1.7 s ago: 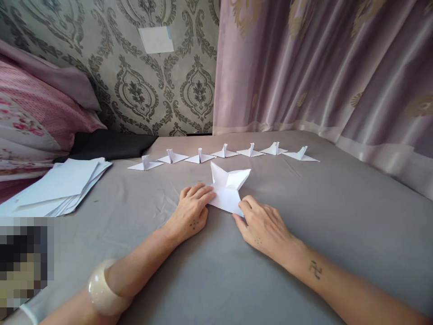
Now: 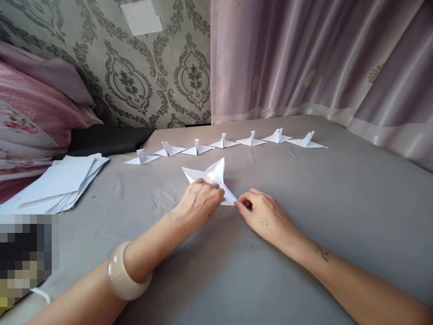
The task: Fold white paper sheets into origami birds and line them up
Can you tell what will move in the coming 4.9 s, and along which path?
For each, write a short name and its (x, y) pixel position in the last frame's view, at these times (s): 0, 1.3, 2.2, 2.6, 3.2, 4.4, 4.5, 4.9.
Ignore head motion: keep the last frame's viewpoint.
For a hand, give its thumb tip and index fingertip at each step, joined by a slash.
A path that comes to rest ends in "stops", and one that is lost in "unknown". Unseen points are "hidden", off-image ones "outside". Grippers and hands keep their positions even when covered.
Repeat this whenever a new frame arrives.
left hand: (223, 196)/(213, 204) (226, 199)/(214, 204) (225, 198)/(215, 203) (224, 196)/(214, 204) (204, 196)/(201, 198) (194, 201)/(196, 205) (192, 209)/(195, 210) (185, 226)/(184, 222)
right hand: (239, 203)/(241, 210) (241, 204)/(241, 212) (246, 204)/(245, 207) (240, 211)/(228, 214) (221, 223)/(222, 207) (222, 208)/(220, 204) (220, 207)/(213, 206) (210, 210)/(209, 215)

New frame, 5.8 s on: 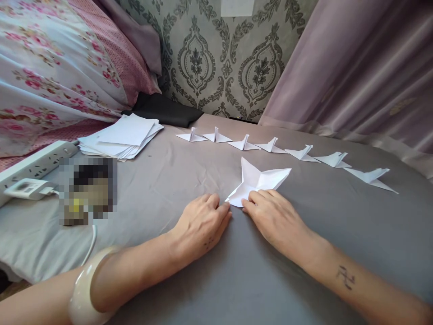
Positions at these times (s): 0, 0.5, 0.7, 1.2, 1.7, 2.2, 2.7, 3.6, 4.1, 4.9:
partly folded white origami paper: (256, 182) (253, 178) (250, 176) (255, 188) (256, 182) (252, 181) (253, 182) (251, 183) (249, 183) (245, 183)
left hand: (229, 213)/(225, 214) (226, 205)/(226, 207) (225, 200)/(225, 205) (231, 203)/(234, 210) (245, 217)/(245, 207) (246, 216)/(248, 205) (246, 217)/(252, 203) (240, 218)/(243, 210) (236, 194)/(231, 201) (229, 203)/(227, 205)
right hand: (253, 209)/(251, 216) (248, 197)/(262, 201) (249, 196)/(259, 196) (245, 196)/(249, 198) (281, 198)/(277, 200) (265, 207)/(253, 199) (265, 213)/(256, 198) (267, 219)/(249, 207) (268, 219)/(247, 207) (257, 216)/(245, 205)

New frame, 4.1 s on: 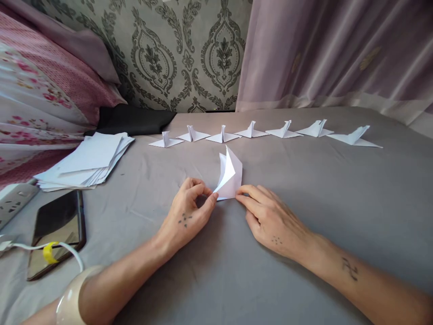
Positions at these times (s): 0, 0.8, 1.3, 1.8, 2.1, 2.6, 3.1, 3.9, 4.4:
partly folded white origami paper: (229, 177) (226, 179) (228, 177) (228, 176) (228, 176) (226, 178) (225, 179) (236, 177) (247, 170)
left hand: (217, 193)/(214, 201) (213, 204)/(212, 206) (214, 201)/(214, 205) (212, 198)/(211, 204) (213, 199)/(211, 204) (213, 197)/(210, 204) (203, 190)/(204, 192) (203, 204)/(213, 196) (237, 173)/(231, 170)
right hand: (256, 210)/(234, 203) (244, 211)/(231, 202) (246, 207)/(234, 198) (242, 221)/(228, 204) (239, 219)/(229, 197) (238, 218)/(228, 200) (229, 222)/(220, 205) (265, 190)/(256, 168) (263, 185)/(257, 187)

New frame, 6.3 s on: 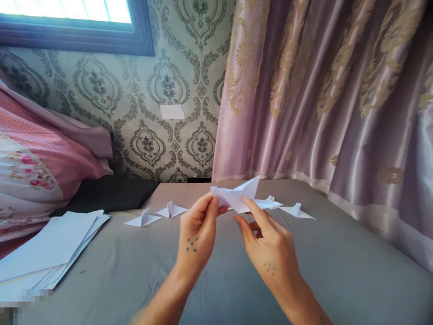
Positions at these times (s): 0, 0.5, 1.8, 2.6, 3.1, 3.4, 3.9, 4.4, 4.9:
partly folded white origami paper: (237, 196) (250, 194) (240, 212) (245, 224) (250, 223) (250, 220) (253, 226) (251, 227) (242, 214)
left hand: (220, 199)/(225, 193) (235, 217)/(238, 206) (240, 224)/(245, 217) (243, 227)/(254, 227) (239, 230)/(256, 213) (237, 230)/(254, 212) (239, 234)/(258, 216) (242, 232)/(261, 221) (242, 225)/(249, 217)
right hand: (239, 219)/(242, 199) (253, 218)/(247, 206) (252, 227)/(246, 217) (254, 223)/(250, 221) (259, 229)/(252, 223) (261, 231)/(253, 225) (260, 231)/(249, 229) (259, 229)/(255, 229) (249, 232)/(245, 227)

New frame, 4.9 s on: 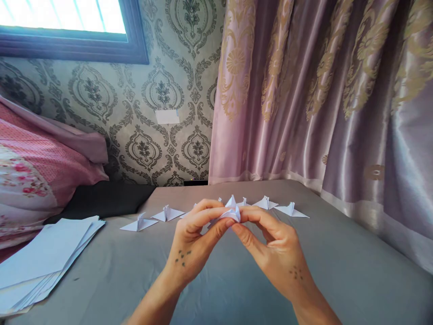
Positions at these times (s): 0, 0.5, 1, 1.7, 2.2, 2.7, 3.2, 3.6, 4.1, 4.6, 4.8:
partly folded white origami paper: (231, 212) (228, 219) (231, 223) (232, 220) (220, 222) (221, 217) (226, 207) (227, 207) (226, 215) (227, 213) (229, 221)
left hand: (232, 222)/(237, 214) (236, 222)/(238, 221) (226, 215)/(227, 214) (229, 215)/(229, 219) (217, 203)/(214, 208) (216, 205)/(212, 208) (227, 212)/(226, 202) (225, 211)/(224, 201) (226, 209)/(227, 210) (225, 216)/(229, 211) (230, 217)/(234, 216)
right hand: (237, 228)/(234, 224) (237, 233)/(225, 221) (242, 224)/(235, 221) (238, 224)/(238, 227) (236, 220)/(230, 209) (226, 227)/(228, 210) (235, 213)/(233, 207) (230, 218)/(229, 203) (233, 212)/(228, 217) (234, 210)/(232, 214) (236, 208)/(235, 221)

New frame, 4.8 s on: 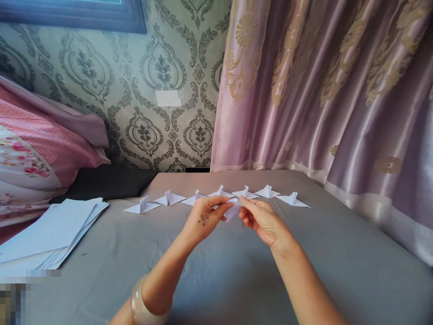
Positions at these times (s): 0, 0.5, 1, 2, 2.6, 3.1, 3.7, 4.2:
partly folded white origami paper: (232, 208) (231, 209) (230, 209) (225, 217) (224, 212) (221, 247) (209, 247) (218, 254)
left hand: (234, 204)/(237, 203) (233, 200)/(226, 194) (233, 202)/(231, 200) (231, 197)/(226, 198) (225, 193)/(223, 204) (214, 231)/(217, 244) (210, 251)/(209, 263) (211, 253)/(219, 253)
right hand: (239, 195)/(238, 208) (233, 200)/(234, 200) (234, 199)/(234, 202) (233, 204)/(235, 196) (226, 206)/(223, 213) (218, 253)/(218, 257) (213, 272)/(219, 284) (225, 252)/(216, 243)

